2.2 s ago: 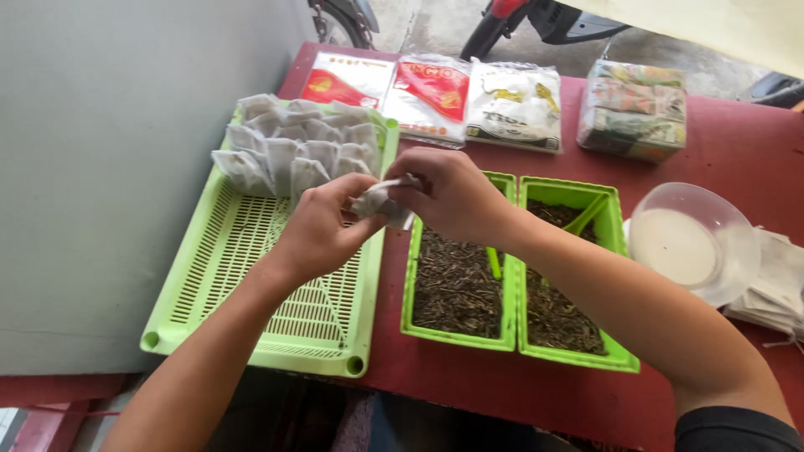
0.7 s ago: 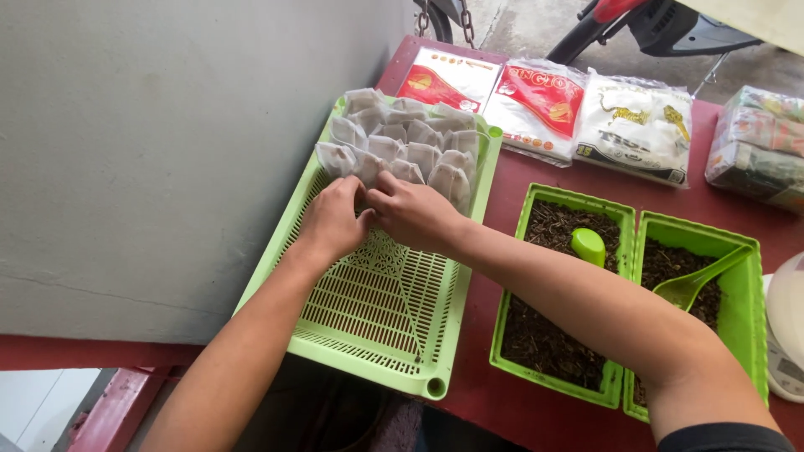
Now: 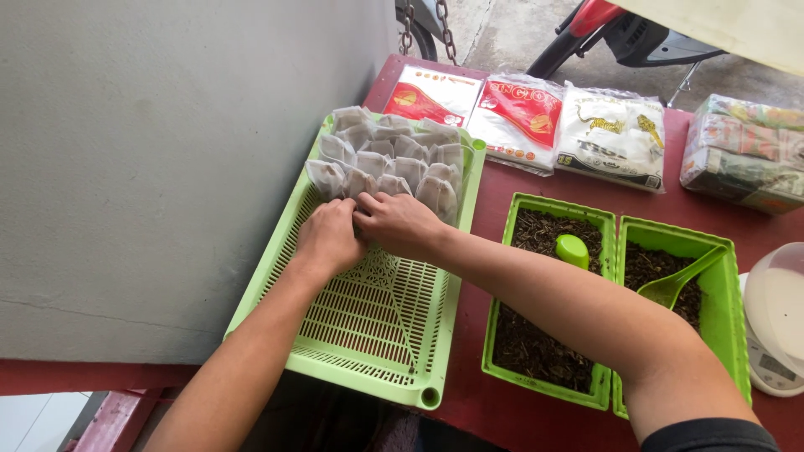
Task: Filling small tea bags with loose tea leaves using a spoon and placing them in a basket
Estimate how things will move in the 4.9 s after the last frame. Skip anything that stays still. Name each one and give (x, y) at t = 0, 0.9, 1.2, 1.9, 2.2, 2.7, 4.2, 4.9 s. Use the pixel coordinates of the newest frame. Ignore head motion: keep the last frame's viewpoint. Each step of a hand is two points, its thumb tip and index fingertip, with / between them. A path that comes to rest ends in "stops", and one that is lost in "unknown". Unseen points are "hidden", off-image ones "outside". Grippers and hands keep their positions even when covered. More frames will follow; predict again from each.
left hand: (358, 228)/(355, 222) (382, 216)/(374, 200) (492, 225)/(501, 178) outside outside outside (652, 293)/(625, 320) (653, 312)/(626, 318)
right hand: (371, 226)/(365, 220) (381, 216)/(377, 209) (483, 203)/(486, 195) outside outside outside (664, 309)/(694, 260) (659, 302)/(669, 296)

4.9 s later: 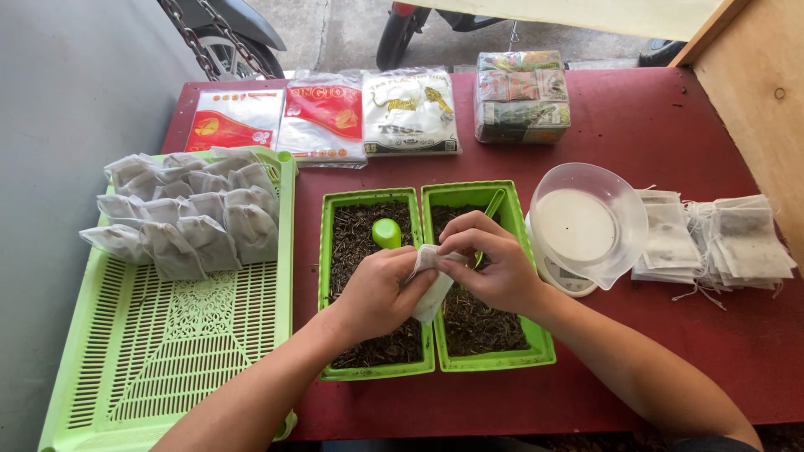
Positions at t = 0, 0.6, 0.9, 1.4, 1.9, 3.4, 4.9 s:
white drawstring tea bag: (431, 282) (430, 288) (430, 285) (426, 281) (425, 263) (437, 252) (423, 271)
left hand: (436, 270)/(422, 281) (431, 274)/(419, 281) (432, 271)/(429, 278) (425, 266)/(435, 260) (437, 279)/(427, 224) (436, 289)/(435, 213) (420, 264)/(424, 254)
right hand: (437, 259)/(439, 252) (436, 257)/(436, 257) (445, 252)/(446, 256) (435, 267)/(441, 260) (443, 256)/(443, 257) (447, 255)/(439, 264) (427, 291)/(424, 284)

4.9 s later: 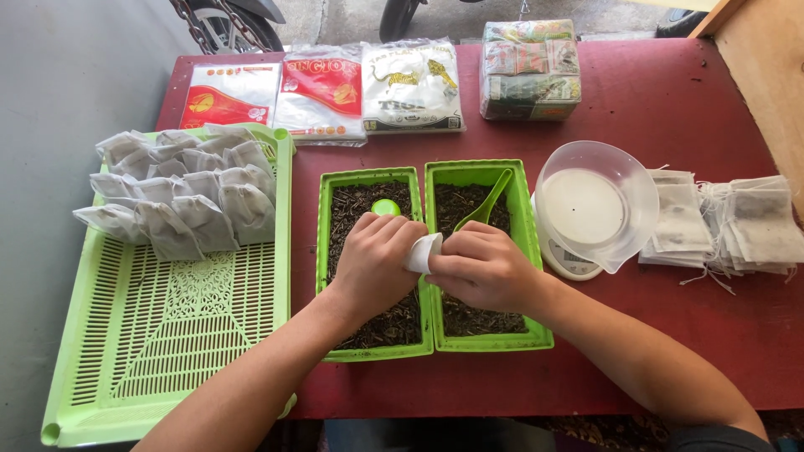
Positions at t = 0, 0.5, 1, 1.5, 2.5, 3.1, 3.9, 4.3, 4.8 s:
white drawstring tea bag: (423, 254) (419, 253) (429, 266) (442, 281) (438, 267) stops
green plastic soup spoon: (482, 210) (482, 210) (482, 210) (469, 229) (487, 232) (488, 267) (493, 271) (522, 239) (513, 201)
left hand: (420, 247)/(425, 237) (424, 252)/(424, 238) (439, 267)/(442, 250) (444, 284)/(444, 268) (440, 276)/(443, 261) stops
right hand: (426, 274)/(424, 267) (435, 269)/(425, 256) (498, 200)/(494, 174) (469, 216)/(467, 177) (480, 221)/(472, 219) (479, 245)/(466, 251) (473, 262)/(464, 267) (503, 229)/(502, 231) (500, 199)/(491, 194)

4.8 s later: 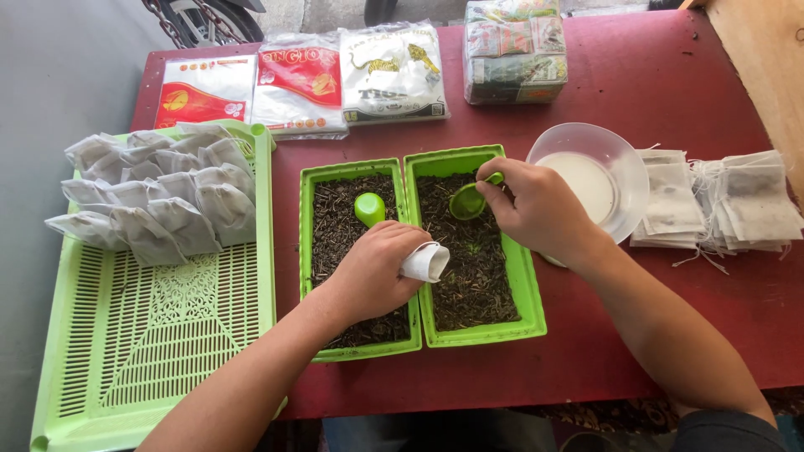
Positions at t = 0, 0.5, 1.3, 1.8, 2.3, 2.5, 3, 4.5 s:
white drawstring tea bag: (425, 262) (424, 262) (423, 262) (423, 262) (419, 251) stops
green plastic soup spoon: (475, 197) (455, 182) (465, 193) (476, 193) (472, 196) (465, 176) (458, 228) (484, 223)
left hand: (426, 270)/(432, 251) (426, 271)/(432, 252) (425, 270)/(431, 251) (427, 269)/(430, 252) (429, 258)/(430, 249) stops
right hand: (485, 188)/(476, 183) (465, 196)/(454, 183) (479, 197)/(470, 188) (489, 187)/(487, 180) (484, 191)/(481, 187) (477, 183)/(468, 178) (464, 222)/(453, 224) (484, 196)/(479, 217)

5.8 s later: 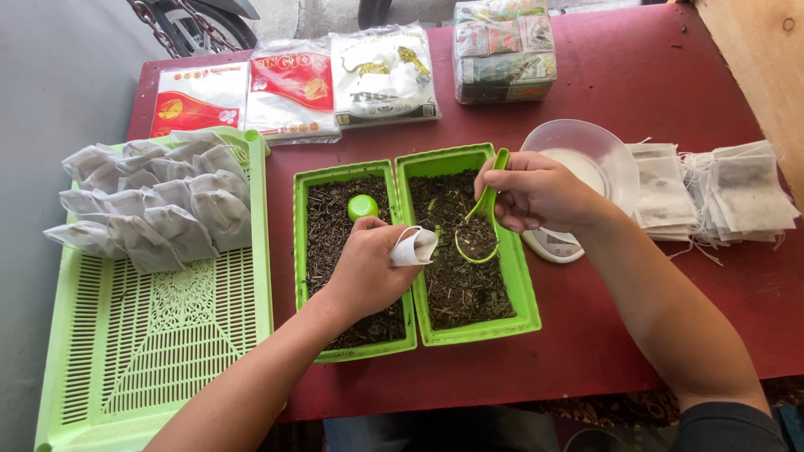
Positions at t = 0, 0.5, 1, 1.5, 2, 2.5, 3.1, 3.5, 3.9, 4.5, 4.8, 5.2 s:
white drawstring tea bag: (413, 247) (415, 247) (415, 248) (413, 248) (411, 247) (408, 242) (408, 244) (398, 239) (394, 241) (388, 238) (375, 234) (375, 229)
green plastic soup spoon: (480, 222) (478, 226) (479, 216) (470, 218) (469, 211) (476, 201) (451, 220) (422, 223) (406, 232) (402, 223) (393, 221) (393, 221)
left hand: (424, 254)/(421, 251) (426, 253)/(421, 252) (425, 254)/(419, 254) (425, 257)/(419, 251) (429, 259)/(415, 243) (424, 255)/(413, 237) (429, 259)/(414, 238) (423, 254)/(406, 228) (416, 250)/(406, 225) (421, 251)/(411, 232) (415, 241)/(403, 226) (407, 234)/(400, 222)
right hand: (490, 177)/(481, 187) (482, 187)/(468, 194) (487, 175)/(478, 187) (484, 174)/(480, 190) (495, 175)/(483, 185) (506, 163)/(496, 174) (471, 195)/(459, 203) (431, 213)/(423, 217) (412, 239)/(405, 234) (426, 242)/(413, 232) (423, 246)/(413, 237) (416, 247)/(406, 237)

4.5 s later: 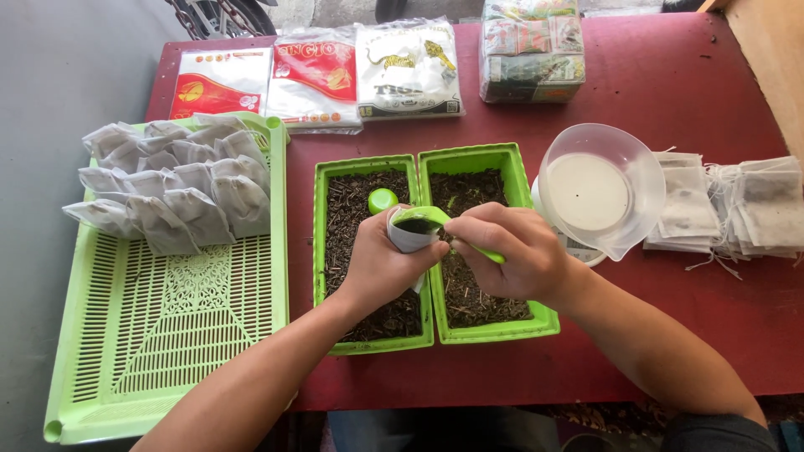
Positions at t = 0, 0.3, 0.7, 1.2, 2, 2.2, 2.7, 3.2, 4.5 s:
white drawstring tea bag: (410, 234) (398, 228) (398, 224) (403, 219) (418, 223) stops
green plastic soup spoon: (433, 218) (425, 216) (425, 216) (467, 195) (493, 240) (483, 229) (477, 202) (502, 267) (490, 206)
left hand: (442, 248)/(433, 229) (438, 238)/(427, 222) (431, 230)/(424, 217) (431, 223)/(423, 216) (440, 235)/(438, 229) stops
right hand: (457, 239)/(444, 228) (455, 243)/(445, 233) (447, 244)/(437, 233) (510, 208)/(494, 192) (498, 213)/(501, 225) (492, 207)/(489, 212) (497, 187)/(486, 183) (491, 235)/(501, 256) (499, 185)/(495, 196)

